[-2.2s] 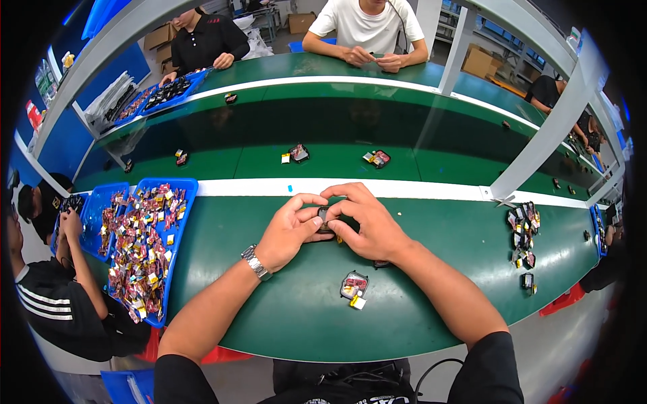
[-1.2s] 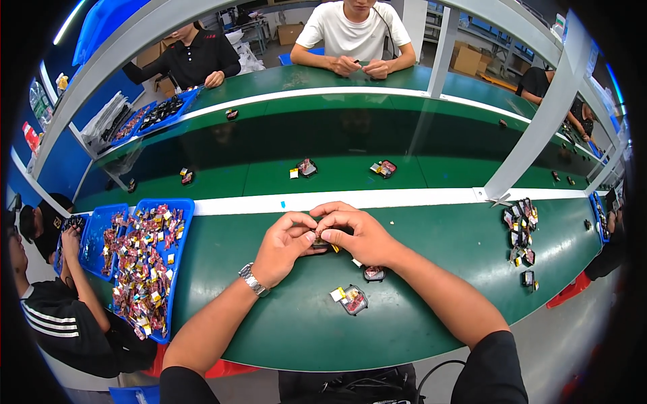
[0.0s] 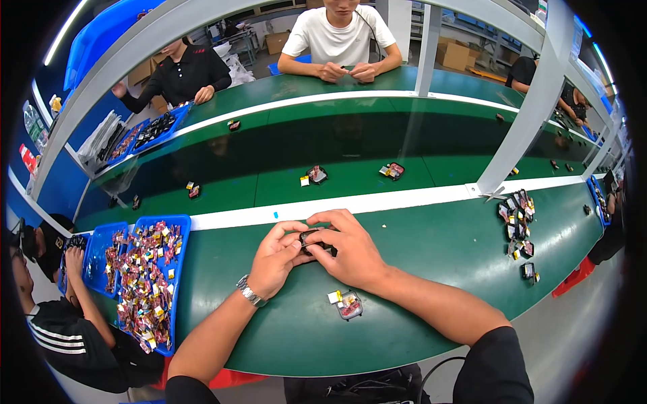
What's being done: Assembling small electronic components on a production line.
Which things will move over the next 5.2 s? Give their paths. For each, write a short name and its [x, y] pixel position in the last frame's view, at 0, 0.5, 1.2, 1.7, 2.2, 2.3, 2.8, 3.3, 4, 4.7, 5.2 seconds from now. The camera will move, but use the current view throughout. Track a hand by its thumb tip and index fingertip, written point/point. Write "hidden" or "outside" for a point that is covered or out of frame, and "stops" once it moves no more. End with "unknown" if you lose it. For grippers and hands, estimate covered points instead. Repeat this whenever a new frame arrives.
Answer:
black watch casing with circuit board and battery: [313, 242] [319, 242] [322, 240] [314, 239] [289, 244] [288, 244] [299, 242] [307, 250] [316, 177] [341, 175] [341, 175]
black watch casing with circuit board and battery: [316, 175] [316, 175] [316, 175] [316, 175] [316, 175] [316, 175] [316, 175] [316, 175] [371, 169] [398, 166] [313, 267]
left hand: [299, 241]/[306, 228] [299, 241]/[304, 229] [299, 241]/[303, 230] [301, 241]/[305, 230] [301, 240]/[306, 227] [304, 238]/[307, 227] [305, 239]/[308, 228] [306, 240]/[309, 232] [313, 240]/[313, 221] [317, 246]/[323, 236] [312, 242]/[331, 247]
right hand: [313, 249]/[311, 242] [314, 247]/[311, 243] [313, 248]/[307, 240] [315, 249]/[309, 243] [319, 246]/[313, 238] [320, 246]/[315, 238] [321, 247]/[315, 236] [315, 243]/[312, 235] [349, 162]/[351, 158] [394, 176]/[403, 154] [343, 267]/[318, 225]

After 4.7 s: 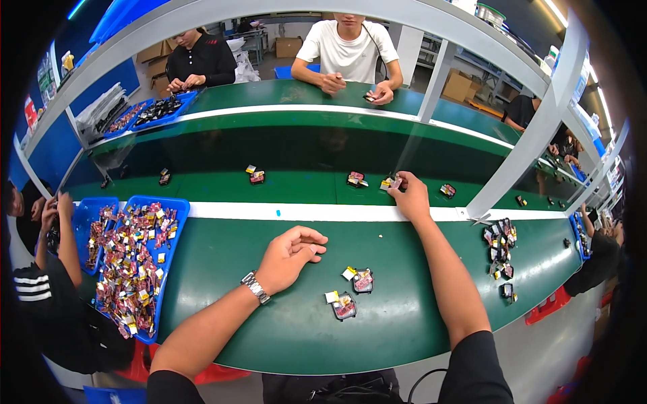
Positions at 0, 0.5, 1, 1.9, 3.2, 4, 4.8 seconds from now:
black watch casing with circuit board and battery: [395, 184] [325, 262] [327, 255] [332, 256] [333, 246] [324, 249] [326, 250]
left hand: [315, 248]/[321, 239] [313, 243]/[329, 250] [313, 251]/[323, 240] [314, 257]/[323, 246] [309, 247]/[316, 235] [312, 248]/[319, 236] [315, 249]/[321, 238]
right hand: [389, 193]/[399, 174] [340, 270]/[323, 227] [333, 263]/[333, 254] [328, 264]/[326, 259] [322, 261]/[315, 251] [327, 256]/[326, 248] [329, 255]/[327, 245]

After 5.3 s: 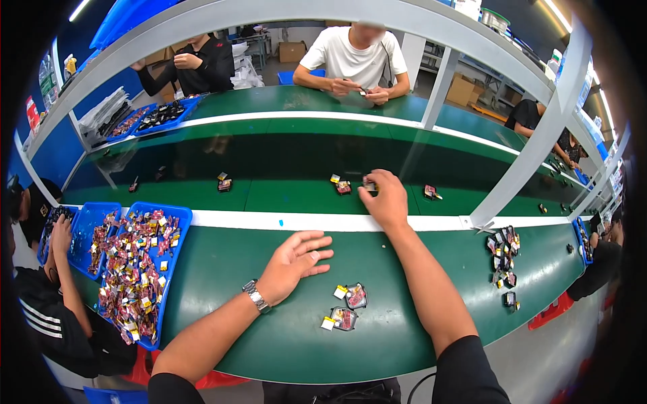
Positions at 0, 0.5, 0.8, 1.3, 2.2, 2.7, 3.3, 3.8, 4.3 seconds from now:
black watch casing with circuit board and battery: [370, 185] [415, 189] [442, 192] stops
black watch casing with circuit board and battery: [343, 187] [351, 187] [329, 248] [325, 264] [324, 266] [321, 261] [313, 257] [310, 252] [307, 251]
left hand: [317, 252]/[321, 235] [323, 257]/[329, 250] [301, 238]/[318, 245] [314, 260]/[325, 246] [316, 270]/[328, 254] [312, 264]/[322, 251] [303, 261]/[307, 247] [298, 255]/[296, 237] [300, 261]/[301, 245]
right hand: [363, 191]/[369, 181] [344, 194]/[358, 176] [339, 258]/[333, 222] [338, 273]/[333, 263] [329, 274]/[327, 270] [323, 271]/[322, 263] [314, 270]/[314, 263] [310, 267]/[308, 265] [314, 269]/[314, 261]

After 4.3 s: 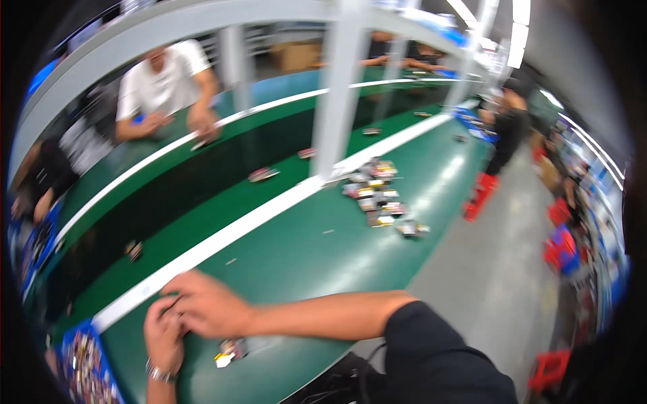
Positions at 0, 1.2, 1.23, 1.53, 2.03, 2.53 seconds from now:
black watch casing with circuit board and battery: [175, 304] [189, 300] [190, 300] [191, 301] [190, 298] [203, 202]
left hand: [177, 315]/[174, 299] [187, 304]/[187, 287] [187, 304]/[186, 286] [189, 305]/[190, 286] [189, 304]/[186, 284] [184, 297]/[184, 278]
right hand: [188, 318]/[181, 312] [201, 305]/[188, 300] [201, 304]/[187, 299] [201, 302]/[189, 299] [195, 307]/[185, 299] [200, 207]/[202, 201]

